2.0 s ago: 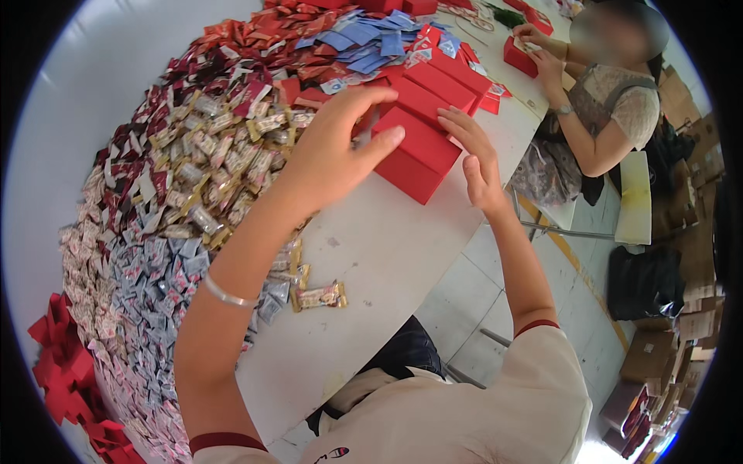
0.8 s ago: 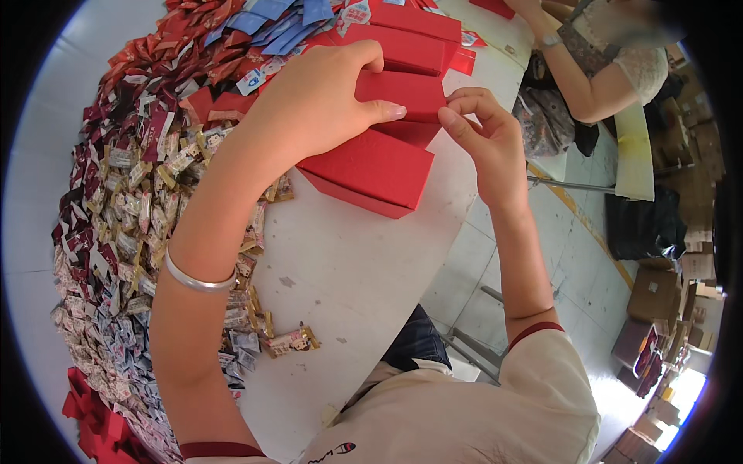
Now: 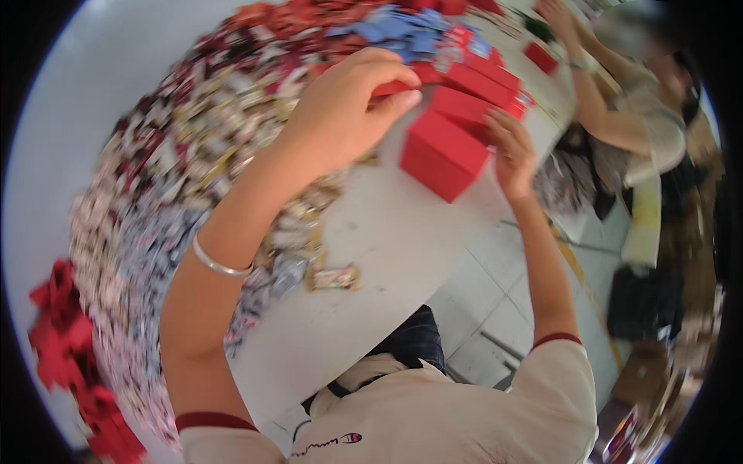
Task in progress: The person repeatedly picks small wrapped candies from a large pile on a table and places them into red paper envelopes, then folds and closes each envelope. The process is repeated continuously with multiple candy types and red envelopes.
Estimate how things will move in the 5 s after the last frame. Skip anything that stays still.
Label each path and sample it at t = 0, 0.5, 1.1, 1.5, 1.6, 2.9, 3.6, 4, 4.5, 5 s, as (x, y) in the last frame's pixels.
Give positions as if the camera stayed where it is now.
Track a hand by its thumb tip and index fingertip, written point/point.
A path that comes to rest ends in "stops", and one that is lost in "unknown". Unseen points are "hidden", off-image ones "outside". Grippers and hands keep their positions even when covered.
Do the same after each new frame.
red paper gift box: hidden hidden (70, 327) (60, 358) (129, 395) (232, 373) (198, 389) (198, 387) (199, 389) (196, 395)
handful of assorted wrapped candies: hidden hidden hidden hidden hidden hidden (103, 204) (123, 276) (129, 288) (122, 280)
left hand: (417, 99)/(417, 82) (106, 381)/(97, 387) (77, 317)/(74, 334) (70, 366)/(58, 377) (149, 394)/(123, 390) (256, 399)/(210, 370) (231, 408)/(174, 393) stops
right hand: (494, 133)/(489, 118) (481, 165)/(481, 126) (436, 218)/(425, 196) (244, 362)/(203, 333) (235, 428)/(178, 400) (131, 118)/(136, 118) (97, 208)/(99, 199) (129, 287)/(130, 266) (140, 293)/(139, 279) (130, 285)/(126, 279)

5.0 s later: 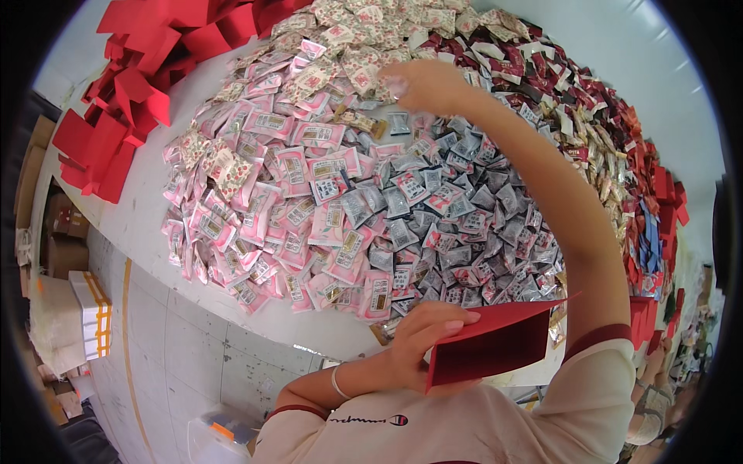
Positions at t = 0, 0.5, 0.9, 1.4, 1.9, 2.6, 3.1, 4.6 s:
red paper gift box: (490, 343) (495, 332) (492, 328) (506, 319) (545, 326) (535, 337) (523, 345) (472, 348)
handful of assorted wrapped candies: (395, 87) (386, 88) (368, 94) (638, 308) (512, 352) (526, 341) (518, 343) (476, 347)
left hand: (479, 371)/(461, 322) (479, 357)/(470, 311) (480, 357)/(462, 315) (491, 357)/(489, 296) (511, 375)/(534, 316) (515, 367)/(529, 318) (504, 372)/(511, 345) (446, 368)/(451, 330)
right hand: (402, 104)/(392, 91) (391, 98)/(390, 88) (379, 109)/(377, 103) (623, 325)/(641, 268) (517, 379)/(521, 359) (564, 355)/(572, 346) (626, 232)/(629, 219) (612, 137)/(602, 128)

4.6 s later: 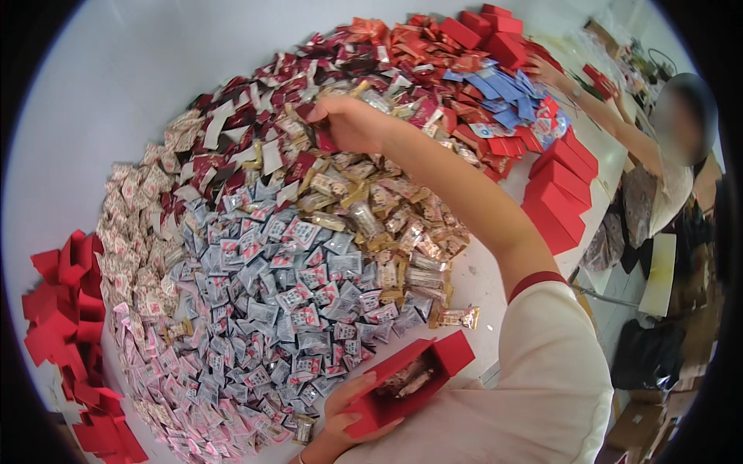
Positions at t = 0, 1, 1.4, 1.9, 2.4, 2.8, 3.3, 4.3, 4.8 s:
red paper gift box: (402, 384) (427, 374) (430, 370) (440, 364) (477, 411) (477, 411) (477, 411) (438, 358) (444, 343)
handful of assorted wrapped candies: (406, 379) (438, 372) (435, 364) (444, 356) (475, 418) hidden hidden hidden hidden
bunch of red candy packets: (318, 125) (504, 54) (521, 82) (554, 162) (571, 364) (427, 384) (437, 380) (456, 373) (456, 373)
long blue snack packet: hidden hidden (498, 121) (519, 101) (343, 368) (441, 328) (456, 336) (427, 356) (441, 347)
left hand: (390, 418)/(358, 397) (423, 408)/(390, 394) (431, 401)/(392, 392) (435, 421)/(397, 400) (378, 440)/(307, 398) (405, 379)/(377, 360) (427, 369)/(418, 355) (427, 379)/(402, 345) (423, 383)/(409, 373)
right hand: (307, 112)/(298, 113) (506, 38)/(503, 27) (507, 131)/(497, 118) (538, 93)/(543, 90) (607, 318)/(602, 310) (424, 379)/(430, 355) (437, 388)/(433, 365) (465, 336)/(467, 336) (459, 384)/(457, 354)

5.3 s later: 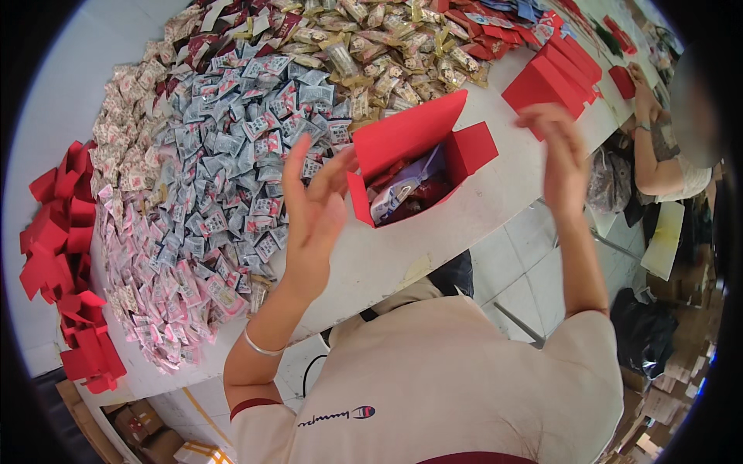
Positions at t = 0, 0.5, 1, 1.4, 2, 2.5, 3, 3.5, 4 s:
red paper gift box: (413, 168) (426, 184) (436, 184) (434, 192) (424, 194) (424, 186) (421, 192) (419, 192) (425, 196)
left hand: (351, 202)/(324, 139) (380, 197)/(398, 178) (417, 216)/(415, 170) (419, 225)/(419, 168) (425, 231)/(383, 148) (415, 217)/(398, 195) (416, 227)/(418, 199) (407, 226)/(415, 209) (416, 242)/(424, 214)
right hand: (544, 121)/(524, 115) (449, 159)/(436, 149) (491, 155)/(439, 151) (458, 222)/(429, 147) (443, 196)/(432, 149) (465, 203)/(446, 164) (461, 216)/(448, 177) (469, 215)/(452, 195) (471, 232)/(450, 220)

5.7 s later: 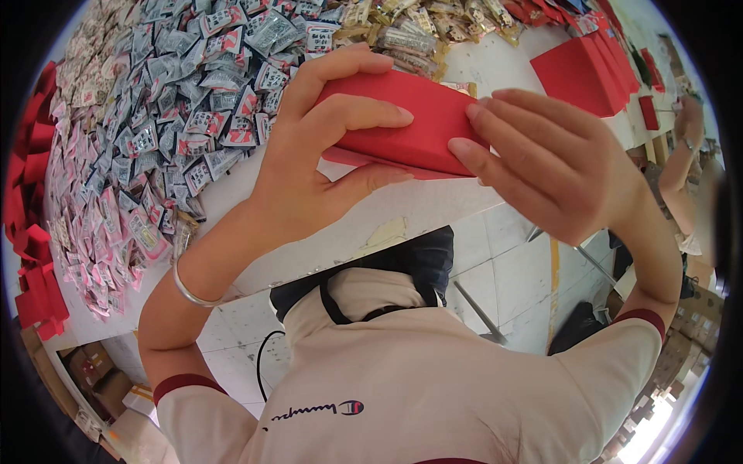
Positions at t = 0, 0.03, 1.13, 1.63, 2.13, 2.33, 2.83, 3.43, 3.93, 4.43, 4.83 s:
red paper gift box: (406, 125) (406, 125) (448, 91) (432, 97) (427, 90) (423, 94) (413, 134) (383, 145) (405, 141) (547, 85) (578, 78)
left hand: (397, 173)/(405, 122) (397, 171)/(405, 123) (409, 138)/(465, 102) (402, 136)/(465, 93) (414, 128)/(460, 84) (408, 130)/(452, 86) (394, 166)/(401, 127) (347, 196)/(351, 181) (412, 168)/(406, 79) (592, 337)/(608, 250) unknown
right hand: (495, 165)/(467, 136) (494, 170)/(468, 140) (493, 122)/(509, 106) (487, 127)/(503, 113) (521, 104)/(576, 76) (486, 135)/(503, 68) (410, 192)/(447, 73) (386, 205)/(400, 81) (429, 202)/(467, 83) (546, 108)/(602, 115) (587, 96)/(633, 102)

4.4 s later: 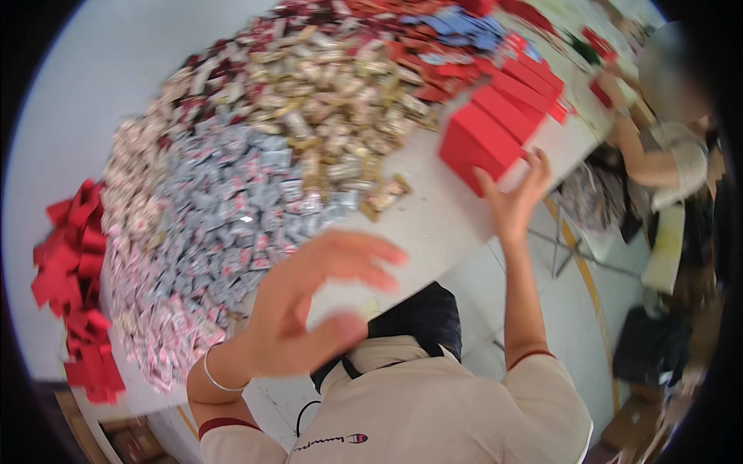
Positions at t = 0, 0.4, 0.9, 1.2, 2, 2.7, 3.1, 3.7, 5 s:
red paper gift box: (479, 148) (488, 135) (488, 135) (488, 135) (488, 135) (488, 135) (488, 135) (488, 135) hidden
red paper gift box: hidden hidden (79, 319) (78, 327) (172, 374) (246, 294) (251, 297) (213, 316) (195, 318)
right hand: (481, 171)/(530, 149) (495, 150)/(537, 126) (307, 278)/(291, 255) (307, 284)/(289, 263) (253, 316)/(226, 309) (295, 105)/(265, 89) (242, 54)/(248, 50) (145, 180)/(146, 162) (150, 262)/(152, 256)

